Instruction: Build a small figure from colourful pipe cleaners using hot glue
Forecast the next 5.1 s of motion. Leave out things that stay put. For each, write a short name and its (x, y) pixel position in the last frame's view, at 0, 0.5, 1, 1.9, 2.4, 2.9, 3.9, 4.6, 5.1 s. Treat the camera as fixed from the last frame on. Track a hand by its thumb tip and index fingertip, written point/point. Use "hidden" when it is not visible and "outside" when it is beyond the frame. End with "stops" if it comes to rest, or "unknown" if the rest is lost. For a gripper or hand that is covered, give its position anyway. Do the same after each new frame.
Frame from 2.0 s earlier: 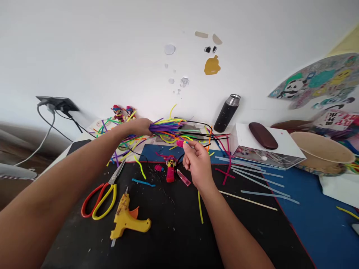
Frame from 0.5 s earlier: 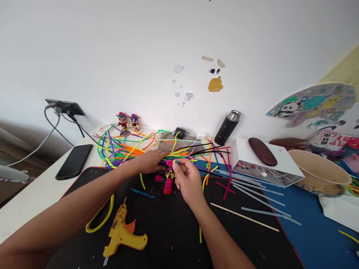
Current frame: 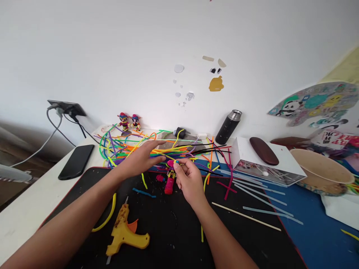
left hand: (167, 160)/(168, 145) (172, 168)/(168, 170) (170, 161)/(166, 168) (171, 164)/(164, 173) (168, 161)/(163, 170) (170, 164)/(166, 171) stops

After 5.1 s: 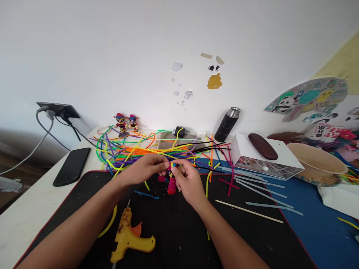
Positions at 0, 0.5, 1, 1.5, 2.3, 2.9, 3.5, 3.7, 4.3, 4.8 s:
right hand: (171, 165)/(171, 165) (171, 165)/(172, 165) (171, 165)/(172, 166) (173, 164)/(172, 165) (171, 165)/(172, 165) (173, 164)/(172, 164) (174, 163)/(173, 165) (174, 163)/(173, 164) (177, 161)/(178, 168) (177, 161)/(181, 173)

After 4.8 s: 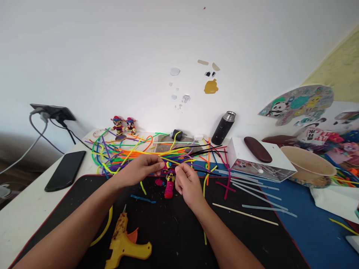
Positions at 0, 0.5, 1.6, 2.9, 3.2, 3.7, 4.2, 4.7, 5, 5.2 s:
right hand: (175, 165)/(179, 176) (175, 164)/(178, 175) (172, 167)/(173, 175) (169, 168)/(171, 174) (169, 169)/(170, 175) (168, 170)/(170, 175) (172, 167)/(175, 176) (170, 169)/(172, 173) stops

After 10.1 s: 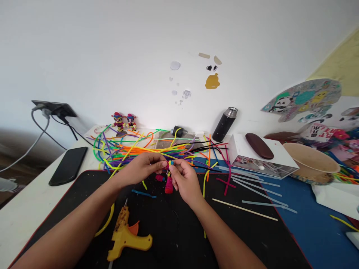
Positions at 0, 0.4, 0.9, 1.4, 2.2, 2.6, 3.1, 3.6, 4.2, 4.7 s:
small pink, yellow and blue pipe-cleaner piece: (170, 163) (169, 163) (169, 164) (163, 164) (157, 172) (158, 173) (161, 172) (160, 178) (159, 178) (159, 184)
black pipe cleaner: (196, 166) (196, 166) (196, 166) (194, 167) (193, 166) (193, 166) (195, 167) (195, 166) (189, 159) (186, 168)
left hand: (170, 164)/(164, 170) (168, 164)/(164, 169) (168, 165)/(166, 167) (162, 166)/(164, 163) (152, 170)/(155, 171) (154, 171)/(155, 172) (157, 172)/(160, 173) (157, 177)/(158, 179) (154, 176)/(154, 177) (154, 182)/(154, 183)
right hand: (169, 164)/(170, 167) (168, 165)/(169, 166) (169, 165)/(168, 166) (170, 164)/(169, 164) (171, 164)/(169, 165) (171, 164)/(169, 165) (171, 164)/(169, 166) (171, 163)/(168, 165) (188, 156)/(187, 160) (189, 171)/(193, 174)

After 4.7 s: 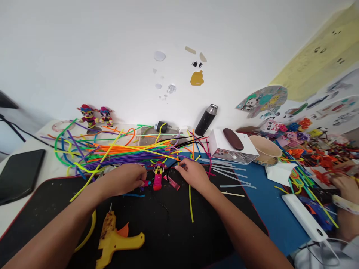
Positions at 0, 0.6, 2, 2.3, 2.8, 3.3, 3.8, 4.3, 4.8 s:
short yellow pipe cleaner: hidden hidden (168, 194) (156, 192) (161, 197) (152, 180) (157, 177) (168, 172) (166, 177)
left hand: (141, 181)/(142, 183) (142, 182)/(142, 184) (163, 179)/(156, 188) (158, 161)/(151, 169) (166, 175)/(162, 181) (144, 167)/(141, 168) (149, 172)/(148, 174) (147, 182)/(147, 180) (147, 180)/(145, 182)
right hand: (176, 166)/(179, 168) (178, 167)/(180, 170) (173, 216)/(180, 214) (163, 220)/(171, 218) (154, 198)/(159, 200) (145, 180)/(152, 187) (153, 173)/(150, 180) (165, 165)/(161, 171) (162, 168)/(159, 174)

